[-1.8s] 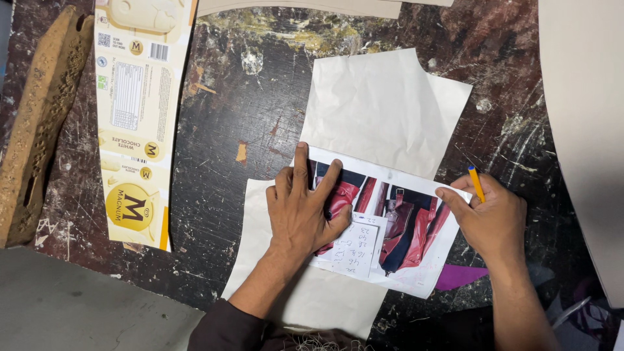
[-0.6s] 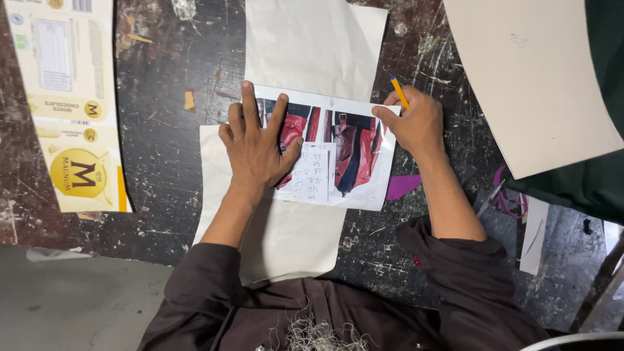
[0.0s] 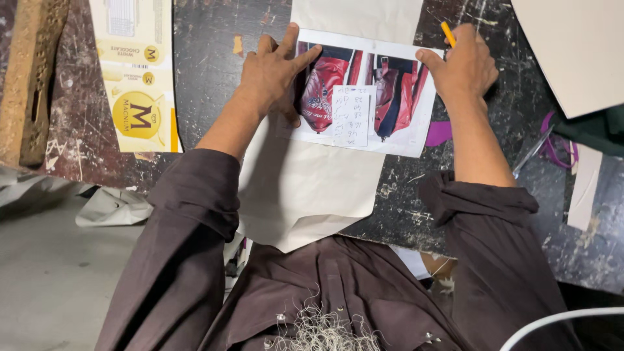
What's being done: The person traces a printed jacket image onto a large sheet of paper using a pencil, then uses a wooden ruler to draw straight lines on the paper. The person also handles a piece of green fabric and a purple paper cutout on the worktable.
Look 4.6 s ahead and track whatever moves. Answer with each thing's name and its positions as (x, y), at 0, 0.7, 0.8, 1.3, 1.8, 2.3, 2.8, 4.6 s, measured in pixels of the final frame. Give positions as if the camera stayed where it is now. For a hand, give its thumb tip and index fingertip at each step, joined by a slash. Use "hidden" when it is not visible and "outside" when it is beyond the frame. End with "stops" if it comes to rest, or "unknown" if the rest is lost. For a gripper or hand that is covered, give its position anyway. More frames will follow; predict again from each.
printed photo of a red jacket: (359, 93) (356, 107) (353, 106) (353, 94) (337, 144) (473, 134) (513, 151) (513, 151)
white paper pattern piece: (327, 98) (322, 144) (328, 142) (339, 107) (332, 110) (333, 110) (333, 102) hidden
yellow pencil: (449, 35) (378, 258) (381, 262) (322, 255) (417, 218) (548, 170) (500, 23) hidden
left hand: (290, 130)/(320, 48) (295, 132)/(324, 52) (295, 134)/(322, 52) (298, 134)/(323, 49) (284, 170)/(315, 96) (281, 152)/(265, 125) (294, 14)/outside unknown
right hand: (422, 55)/(453, 42) (356, 254)/(361, 248) (360, 257)/(364, 251) (312, 254)/(315, 243) (390, 209)/(404, 202) (521, 161)/(525, 169) (474, 38)/(491, 37) unknown

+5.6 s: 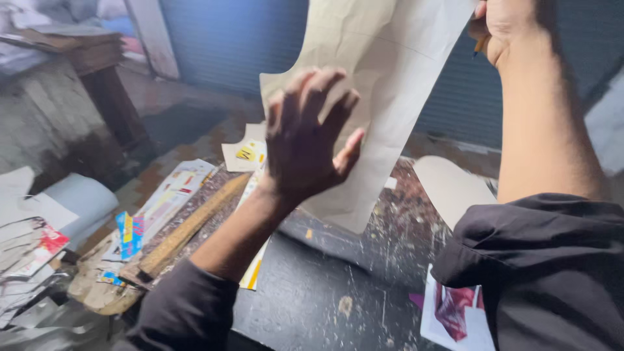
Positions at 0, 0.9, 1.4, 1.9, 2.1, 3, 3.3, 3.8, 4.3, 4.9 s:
printed photo of a red jacket: (462, 314) (462, 314) (462, 314) (502, 322) (597, 320) (450, 251) stops
white paper pattern piece: (366, 83) (334, 305) (333, 305) (332, 304) (334, 306) (338, 317) (333, 307) (321, 275) (316, 277) (316, 277)
yellow pencil: (480, 45) outside outside outside outside (540, 343) outside stops
left hand: (355, 126)/(347, 83) (318, 285)/(317, 260) (315, 307)/(312, 281) (306, 302)/(305, 277) (305, 301)/(305, 277) (277, 279)/(265, 257) (276, 258)/(271, 253) (370, 325)/(370, 320) outside outside
right hand: outside outside outside outside outside (537, 345)/(544, 333) outside outside (525, 231)/(523, 236) (499, 274)/(503, 271)

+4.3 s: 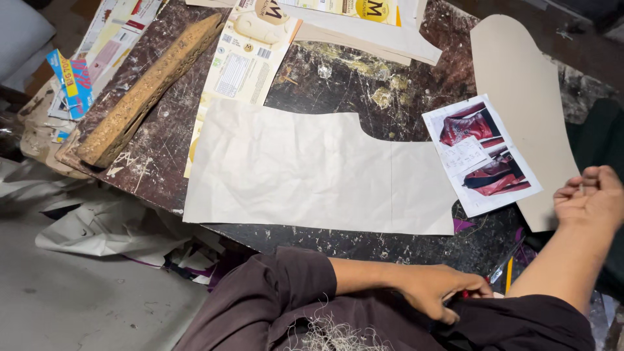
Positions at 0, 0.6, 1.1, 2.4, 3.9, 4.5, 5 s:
printed photo of a red jacket: (482, 155) (482, 155) (482, 155) (369, 204) hidden (510, 162) (510, 162)
white paper pattern piece: (317, 171) (317, 171) (317, 171) (317, 171) (337, 171) (324, 177) (360, 151)
left hand: (454, 321)/(486, 303) (482, 311)/(489, 301) (440, 340)/outside (343, 184)/(367, 159) (355, 197)/(361, 180) (355, 208)/(365, 183) (358, 201)/(368, 178)
right hand: (604, 154)/(597, 161) (538, 200)/(543, 196) (541, 206)/(533, 209) (399, 243)/(391, 234) unknown

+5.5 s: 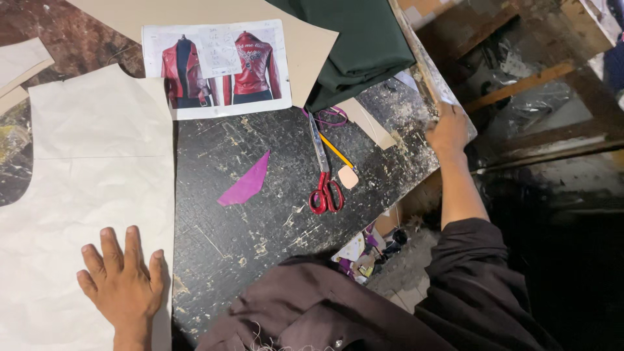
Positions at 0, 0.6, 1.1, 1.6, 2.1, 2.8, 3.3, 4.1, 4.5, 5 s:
printed photo of a red jacket: (216, 70) (216, 70) (216, 70) (216, 70) (216, 70) (216, 70) (216, 70) (216, 70) (209, 66) (51, 257)
white paper pattern piece: (86, 219) (80, 245) (81, 252) (76, 261) (115, 262) (159, 208) (153, 206) (116, 230) (124, 243) (169, 252)
long curved wooden ruler: (417, 49) (417, 49) (417, 49) (405, 28) (328, 87) (165, 210) (109, 303) (104, 246) (142, 265) (165, 338)
left hand: (160, 253)/(133, 229) (157, 328)/(113, 328) outside/(124, 339) (162, 350)/(150, 331) (241, 270)/(222, 266) (206, 219)/(185, 198) (133, 241)/(93, 231) (159, 235)/(106, 216) (131, 235)/(81, 238) (153, 235)/(118, 224)
right hand: (426, 120)/(435, 100) (416, 110)/(411, 79) (402, 129)/(411, 111) (439, 118)/(455, 109) unknown

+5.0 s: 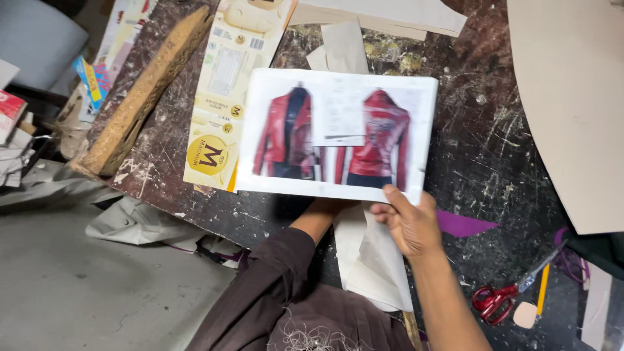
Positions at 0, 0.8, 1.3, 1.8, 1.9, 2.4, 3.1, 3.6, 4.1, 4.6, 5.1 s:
printed photo of a red jacket: (337, 136) (224, 130) (224, 130) (224, 130) (224, 130) (224, 130) (224, 130) (224, 130) (224, 130) (229, 147) (226, 142)
white paper pattern piece: (361, 200) (389, 155) (388, 160) (392, 167) (394, 170) (390, 169) (393, 169) (377, 130) (381, 124) (377, 132) (377, 132)
long curved wooden ruler: (395, 273) (377, 181) (378, 185) (377, 184) (377, 185) (379, 187) (381, 174) (380, 143) (376, 140) (365, 144) (365, 144)
left hand: (376, 184)/(367, 155) (379, 186)/(369, 142) (379, 187)/(369, 143) (380, 186)/(370, 140) (381, 185)/(372, 140) (326, 78)/(315, 51) (342, 69)/(332, 60) (324, 15)/(307, 3) (299, 159)/(295, 148) (258, 187)/(253, 146) (274, 172)/(267, 142)
right hand: (390, 189)/(388, 184) (437, 239)/(457, 213) (407, 271)/(427, 248) (379, 278)/(398, 250) (378, 277)/(397, 249) (379, 278)/(398, 250) (382, 279)/(401, 253) (376, 240)/(393, 216) (379, 236)/(401, 216) (376, 234)/(402, 215) (378, 239)/(403, 220)

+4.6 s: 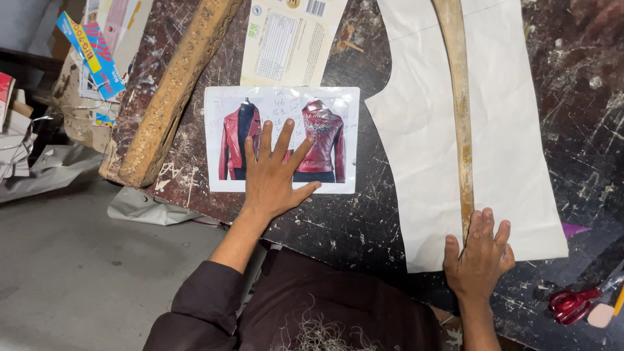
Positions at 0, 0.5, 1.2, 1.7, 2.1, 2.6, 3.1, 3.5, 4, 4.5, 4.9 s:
left hand: (316, 185)/(311, 139) (343, 173)/(335, 138) (446, 147)/(438, 82) (448, 141)/(443, 75) (446, 144)/(444, 78) (446, 143)/(442, 78) (448, 142)/(443, 80) (366, 147)/(364, 114) (292, 162)/(282, 132) (268, 144)/(274, 115) (264, 127)/(265, 113)
right hand: (451, 235)/(478, 213) (449, 238)/(478, 217) (452, 244)/(468, 219) (451, 246)/(471, 225) (449, 250)/(470, 229) (447, 250)/(469, 230) (447, 251)/(469, 231) (448, 251)/(470, 236) (451, 246)/(475, 229) stops

